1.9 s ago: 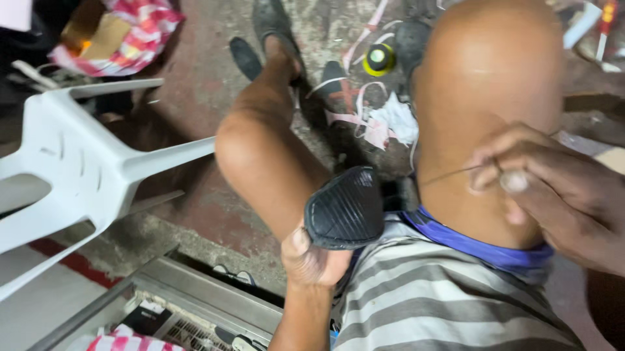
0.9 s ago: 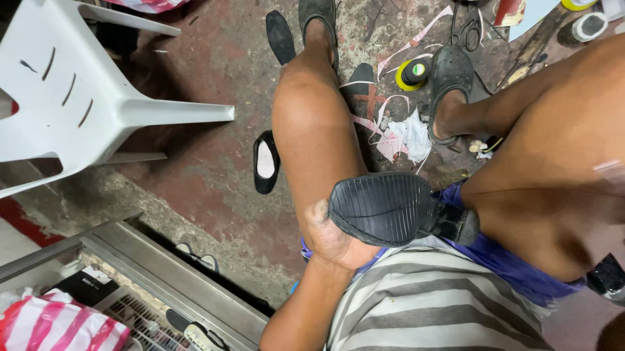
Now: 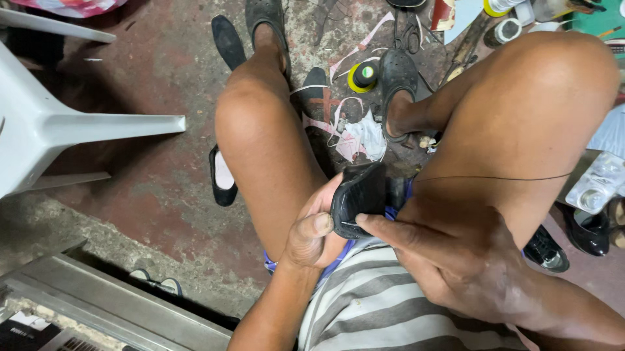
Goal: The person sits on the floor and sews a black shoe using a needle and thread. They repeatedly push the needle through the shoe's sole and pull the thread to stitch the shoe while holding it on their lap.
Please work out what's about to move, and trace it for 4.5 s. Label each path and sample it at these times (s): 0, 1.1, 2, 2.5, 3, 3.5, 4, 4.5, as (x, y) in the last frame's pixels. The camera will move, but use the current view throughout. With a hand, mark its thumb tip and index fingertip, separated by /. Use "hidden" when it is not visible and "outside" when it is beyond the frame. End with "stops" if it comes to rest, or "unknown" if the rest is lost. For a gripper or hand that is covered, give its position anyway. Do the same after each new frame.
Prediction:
black heeled leather shoe with pink insole: (361, 198) (394, 165) (389, 167) (387, 162) (384, 162) (388, 169) (389, 164) (388, 163)
stitching awl with wooden handle: (376, 228) (461, 225) (477, 238) (468, 228) (468, 225) (485, 242) (466, 230) (472, 226)
left hand: (325, 219)/(374, 170) (442, 224)/(433, 212) (448, 225)/(438, 207) (446, 222)/(435, 205) (443, 221)/(433, 204) (452, 239)/(442, 219) (448, 227)/(439, 208) (446, 226)/(437, 207)
right hand: (399, 242)/(369, 221) (477, 255)/(460, 226) (471, 241)/(455, 229) (472, 234)/(450, 233) (466, 226)/(454, 230) (483, 242)/(473, 235) (463, 235)/(456, 242) (462, 231)/(463, 239)

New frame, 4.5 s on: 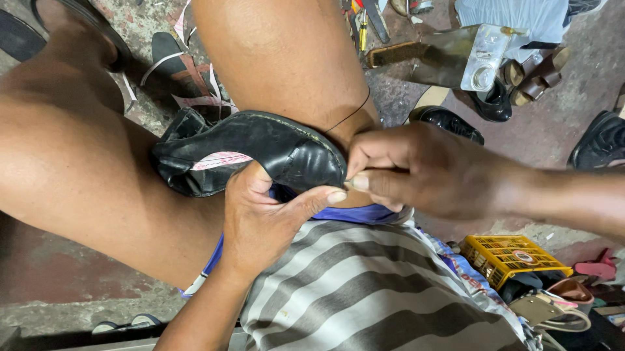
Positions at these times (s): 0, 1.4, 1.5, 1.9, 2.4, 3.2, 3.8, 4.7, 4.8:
black heeled leather shoe with pink insole: (250, 151) (250, 149) (251, 147) (281, 150) (290, 154) (283, 162) (275, 155) (268, 154) (267, 157)
stitching awl with wooden handle: (369, 175) (355, 181) (359, 178) (432, 154) (429, 139) (423, 152) (428, 159) (383, 175) (386, 175)
black thread: (352, 114) (352, 114) (352, 114) (216, 190) (139, 233) (151, 218) (371, 104) (370, 110) (369, 110)
left hand: (340, 192)/(323, 176) (341, 186)/(325, 173) (342, 186)/(327, 172) (188, 233)/(200, 232) (246, 224)/(233, 217) (260, 211)/(251, 202) (290, 172)/(288, 183) (303, 184)/(300, 187) (305, 189)/(297, 194)
right hand: (361, 186)/(367, 191) (358, 184)/(367, 176) (364, 177)/(368, 180) (408, 170)/(409, 168) (415, 154)/(412, 157) (414, 171)/(396, 160) (417, 171)/(393, 159) (413, 191)/(394, 167) (424, 191)/(403, 182)

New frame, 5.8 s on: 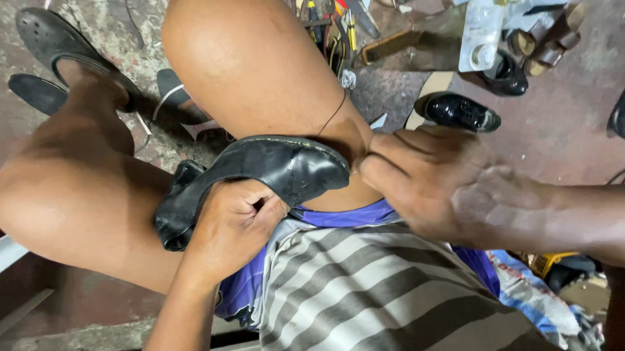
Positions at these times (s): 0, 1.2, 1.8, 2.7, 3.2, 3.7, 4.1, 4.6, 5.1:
black heeled leather shoe with pink insole: (254, 175) (240, 171) (253, 174) (238, 167) (246, 171) (254, 174) stops
stitching awl with wooden handle: (358, 170) (362, 169) (369, 166) (346, 165) (353, 175) (358, 168) (355, 166) (347, 167) (383, 128)
black thread: (334, 115) (338, 111) (348, 114) (336, 110) (333, 114) (332, 114) (329, 114) (330, 112) (354, 153)
left hand: (285, 198)/(275, 208) (289, 194)/(290, 189) (294, 199)/(287, 207) (284, 190)/(282, 209) (280, 193)/(277, 205) (281, 199)/(283, 206) (279, 199)/(276, 194) (278, 191)/(274, 189) (263, 199)/(260, 198)
right hand: (391, 185)/(378, 172) (402, 169)/(370, 162) (386, 166)/(369, 165) (360, 183)/(357, 171) (377, 184)/(366, 173) (363, 189)/(392, 166) (348, 190)/(386, 158) (355, 179)/(371, 161) (388, 152)/(405, 139)

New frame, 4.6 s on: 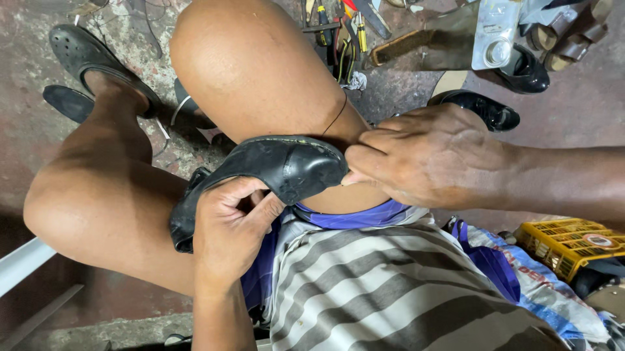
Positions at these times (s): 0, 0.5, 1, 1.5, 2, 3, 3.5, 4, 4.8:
black heeled leather shoe with pink insole: (262, 175) (261, 176) (266, 179) (266, 179) (266, 179) (266, 179) (242, 209) (241, 207) (249, 194)
stitching awl with wooden handle: (352, 170) (388, 131) (386, 133) (374, 158) (362, 182) (359, 177) (429, 170) (413, 174) (393, 177)
black thread: (336, 117) (359, 155) (363, 163) (329, 120) (254, 204) (297, 199) (348, 201) (364, 138) (365, 167)
left hand: (287, 194)/(283, 192) (273, 201)/(269, 200) (310, 217)/(292, 205) (335, 190)/(336, 178) (196, 219)/(191, 194) (214, 208)/(221, 194) (370, 219)/(361, 133) (371, 219)/(345, 122) (371, 196)/(319, 110)
right hand: (360, 181)/(375, 163) (394, 154)/(411, 141) (393, 176)/(420, 157) (374, 252)/(374, 237) (311, 223)/(301, 181) (328, 200)/(330, 202) (370, 207)/(375, 191) (497, 24)/(492, 16) (403, 169)/(386, 136)

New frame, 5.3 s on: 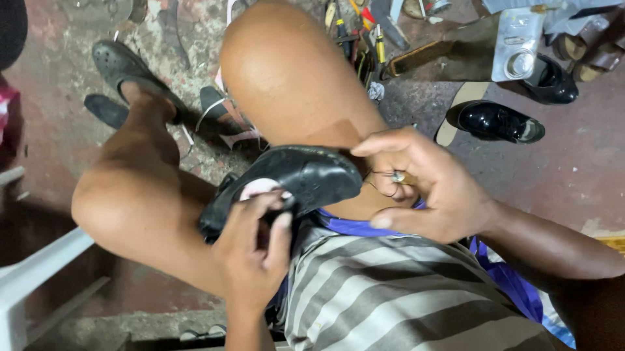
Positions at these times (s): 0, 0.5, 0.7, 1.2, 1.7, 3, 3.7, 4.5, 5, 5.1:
black heeled leather shoe with pink insole: (283, 185) (280, 180) (281, 179) (288, 168) (284, 164) (276, 170) (274, 175) (313, 291) (290, 325) (287, 314)
stitching awl with wooden handle: (400, 177) (386, 155) (386, 151) (392, 149) (385, 167) (390, 100) (383, 112) (348, 275) (344, 305) (348, 320)
black thread: (376, 180) (232, 209) (202, 238) (159, 223) (158, 216) (371, 133) (359, 146) (389, 164) (372, 201) (369, 214)
left hand: (280, 214)/(271, 199) (176, 221)/(183, 267) (151, 239)/(162, 272) (302, 181)/(286, 170) (288, 180)/(280, 182) (295, 184)/(274, 199) (320, 209)/(310, 172) (295, 283)/(303, 247) (275, 320)/(282, 258) (263, 333)/(273, 270)
right hand: (375, 217)/(361, 150) (343, 174)/(343, 123) (346, 174)/(344, 122) (351, 173)/(349, 121) (354, 191)/(351, 124) (387, 115)/(382, 138) (370, 123)/(367, 147) (335, 317)/(290, 246) outside/(262, 271) outside/(275, 272)

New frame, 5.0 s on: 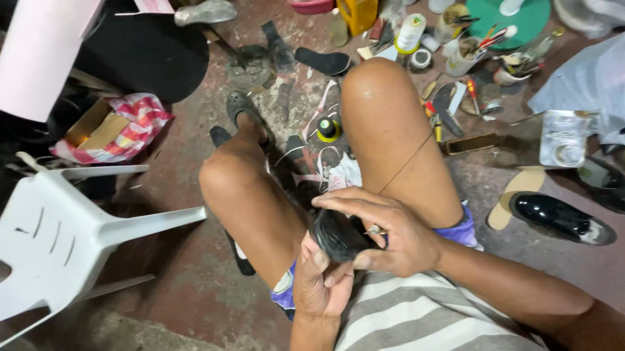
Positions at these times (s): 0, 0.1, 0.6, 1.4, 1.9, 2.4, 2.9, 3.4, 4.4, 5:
black heeled leather shoe with pink insole: (338, 234) (334, 245) (310, 234) (322, 221) (321, 212) (317, 195) (334, 184) (331, 189) (327, 181) (326, 183)
stitching awl with wooden handle: (377, 230) (379, 234) (432, 173) (324, 247) (327, 237) (361, 216) (402, 203) (399, 203) (408, 199) (414, 203)
black thread: (406, 163) (404, 165) (400, 186) (400, 162) stops
left hand: (319, 257)/(330, 225) (308, 265)/(322, 233) (268, 280)/(293, 235) (289, 257)/(320, 204) (305, 250)/(320, 216) (350, 230)/(343, 215) (384, 217)/(375, 206) (387, 219)/(378, 209) (386, 206)/(376, 197) (385, 208)/(374, 199)
right hand: (353, 265)/(324, 204) (370, 248)/(333, 206) (454, 183)/(437, 186) (347, 249)/(311, 236) (354, 241)/(323, 226) (398, 225)/(361, 202) (428, 222)/(399, 202) (433, 217)/(399, 201) (407, 199)/(406, 213) (405, 201)/(405, 209)

